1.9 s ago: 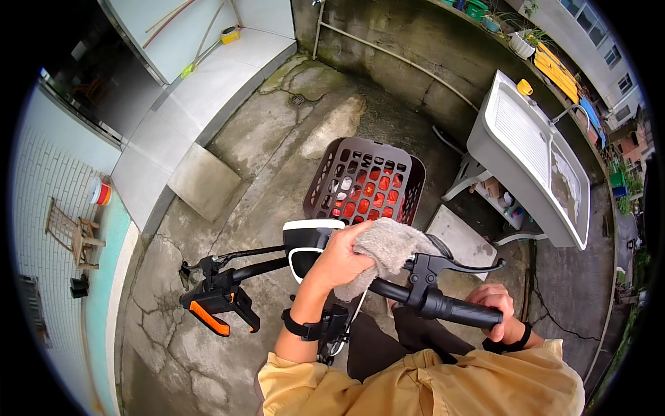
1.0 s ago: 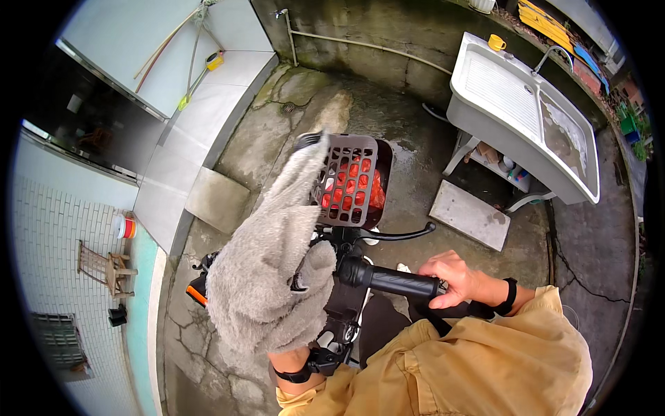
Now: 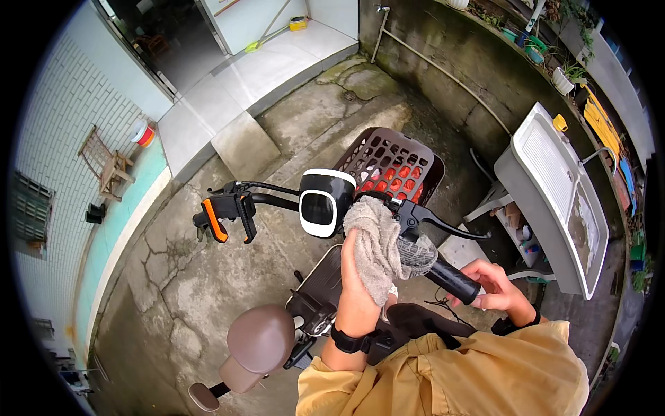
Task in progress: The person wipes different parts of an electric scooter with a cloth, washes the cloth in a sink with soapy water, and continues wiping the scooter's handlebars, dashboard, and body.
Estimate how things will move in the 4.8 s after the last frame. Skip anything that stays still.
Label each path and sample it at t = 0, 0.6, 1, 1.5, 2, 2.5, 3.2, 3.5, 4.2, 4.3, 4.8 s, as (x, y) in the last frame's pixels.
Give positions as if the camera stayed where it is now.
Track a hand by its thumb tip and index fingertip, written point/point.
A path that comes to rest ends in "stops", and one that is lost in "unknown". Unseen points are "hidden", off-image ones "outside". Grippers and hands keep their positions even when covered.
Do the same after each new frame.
gray cleaning cloth: (380, 245) (403, 286) (446, 306) (383, 231) (370, 239) (374, 232) (328, 269) (284, 231) (308, 256) (318, 239) (303, 226)
left hand: (354, 230)/(371, 212) (392, 273)/(412, 262) (438, 302)/(442, 280) (351, 222)/(369, 201) (386, 247)/(358, 235) (375, 238)/(341, 206) (321, 273)/(299, 250) (312, 238)/(306, 213) (285, 258)/(322, 216) (307, 229)/(343, 190) (275, 219)/(292, 190)
right hand: (474, 305)/(461, 281) (473, 304)/(469, 286) (478, 302)/(467, 283) (461, 293)/(452, 284) (445, 303)/(442, 294) (439, 302)/(439, 292) (433, 295)/(433, 286) (421, 300)/(422, 291) (503, 173)/(496, 168) (472, 154)/(459, 140) (348, 185)/(341, 175)

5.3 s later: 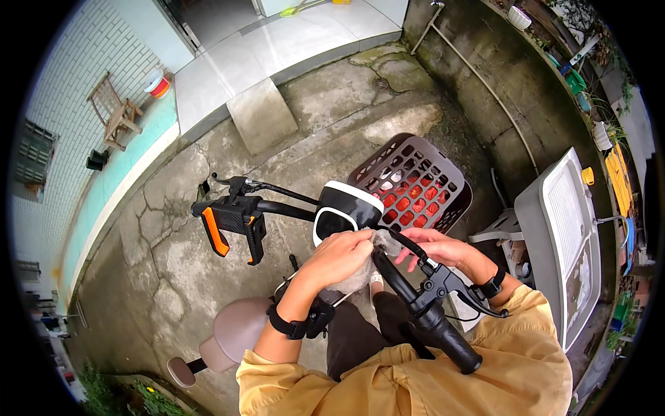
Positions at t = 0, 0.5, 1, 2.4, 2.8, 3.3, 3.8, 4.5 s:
gray cleaning cloth: (364, 265) (360, 257) (357, 254) (323, 292) (314, 225) (308, 189) (334, 221) (343, 216)
left hand: (363, 245)/(371, 231) (360, 284)/(361, 267) (345, 251)/(338, 233) (336, 324)/(329, 302) (281, 240)/(281, 233) (272, 194)/(286, 195) (300, 204)/(303, 198) (341, 227)/(344, 222)
right hand: (411, 248)/(397, 239) (390, 235)/(396, 239) (404, 214)/(400, 213) (303, 265)/(315, 244) (303, 202)/(298, 188) (309, 175)/(296, 160) (329, 205)/(320, 186) (339, 202)/(338, 195)

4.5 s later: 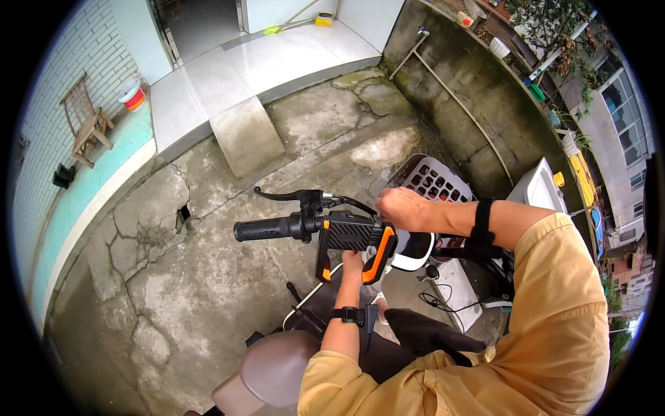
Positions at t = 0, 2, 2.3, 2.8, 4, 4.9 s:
gray cleaning cloth: (376, 234) (368, 255) (389, 306) (471, 227) (458, 209) (383, 211)
left hand: (362, 247)/(363, 241) (390, 257)/(369, 255) (394, 304)/(383, 299) (414, 343)/(404, 334) (534, 320)/(534, 297) (530, 301)/(517, 301)
right hand: (391, 218)/(388, 212) (511, 273)/(509, 271) (472, 302)/(465, 288) (463, 252)/(454, 234) (459, 200)/(449, 190) (385, 205)/(368, 223)

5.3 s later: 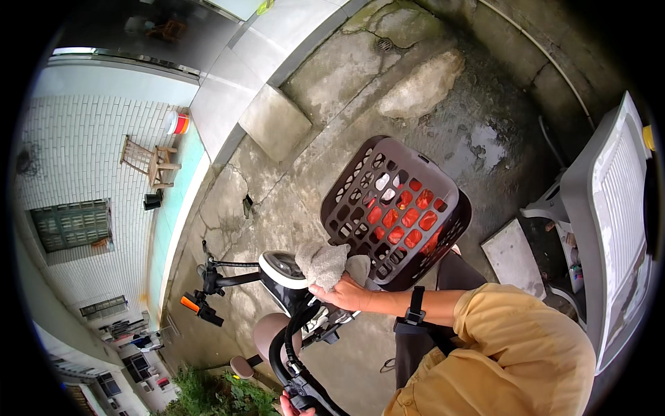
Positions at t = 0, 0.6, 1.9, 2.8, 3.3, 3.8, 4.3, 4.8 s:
gray cleaning cloth: (326, 263) (329, 238) (344, 261) (286, 234) (330, 278) (311, 271) (295, 254) (276, 266)
left hand: outside/(314, 409) outside/(290, 409) outside/(284, 408) outside/(284, 402) stops
right hand: (315, 285)/(311, 278) (314, 247)/(312, 234) (345, 283)/(338, 274) (267, 239)/(278, 247) (320, 290)/(316, 278) (301, 298)/(293, 279) (275, 244)/(278, 255) (274, 303)/(267, 289)

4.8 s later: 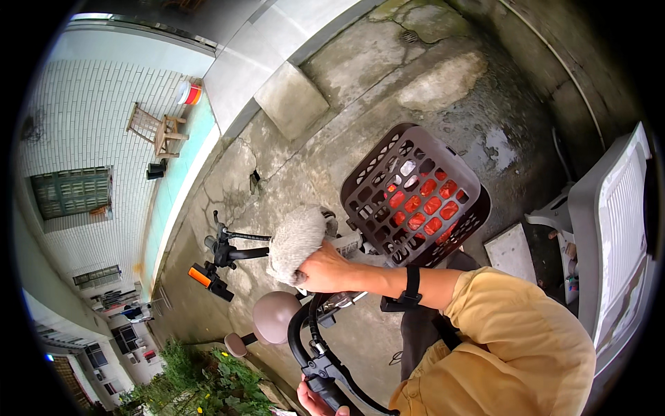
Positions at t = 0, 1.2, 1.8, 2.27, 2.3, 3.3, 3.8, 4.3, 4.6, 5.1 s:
gray cleaning cloth: (297, 241) (380, 257) (378, 249) (379, 274) (376, 276) (348, 365) (345, 299) (393, 227) (342, 263) (360, 267)
left hand: (346, 411)/(299, 385) (324, 392)/(304, 379) (326, 380)/(315, 370) (332, 379)/(324, 369) (333, 379)/(325, 369) (347, 359)/(359, 348) (343, 346)/(344, 337) (357, 338)/(360, 334) (361, 338)/(364, 335) (363, 334)/(365, 330)
right hand: (291, 280)/(286, 265) (361, 272)/(363, 261) (355, 260)/(359, 250) (367, 289)/(373, 271) (367, 290)/(374, 271) (352, 375)/(338, 361) (356, 301)/(344, 291) (400, 244)/(394, 239) (347, 272)/(341, 258) (366, 278)/(361, 264)

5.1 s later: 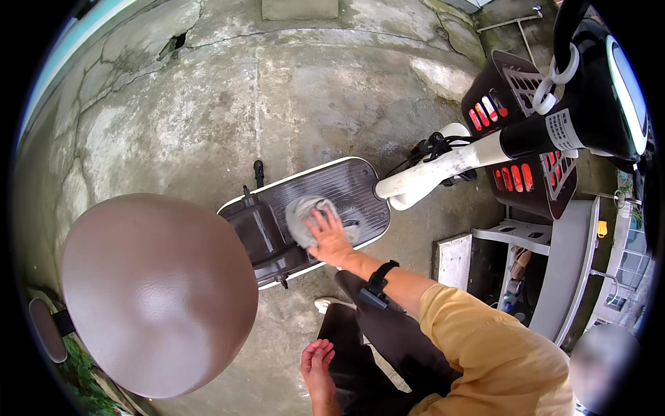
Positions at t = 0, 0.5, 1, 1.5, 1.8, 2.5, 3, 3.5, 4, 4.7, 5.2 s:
gray cleaning cloth: (311, 219) (356, 231) (324, 179) (402, 207) (302, 275) (288, 189) (388, 232) (302, 275) (345, 253) (287, 288) (300, 295)
left hand: (319, 350)/(319, 343) (328, 358)/(327, 352) (313, 363)/(313, 357) (322, 364)/(321, 357) (321, 368)/(320, 361) (303, 366)/(303, 358) (304, 398)/(304, 391) (277, 410)/(277, 404) (275, 411)/(275, 407) outside/(270, 414) outside/(264, 412)
right hand: (315, 242)/(314, 214) (345, 257)/(349, 230) (321, 209)/(316, 187) (390, 211)/(396, 207) (323, 257)/(315, 258) (306, 220)/(289, 201) (375, 247)/(388, 232) (309, 295)/(308, 273) (344, 266)/(347, 246) (281, 299)/(271, 286) (287, 311)/(282, 301)

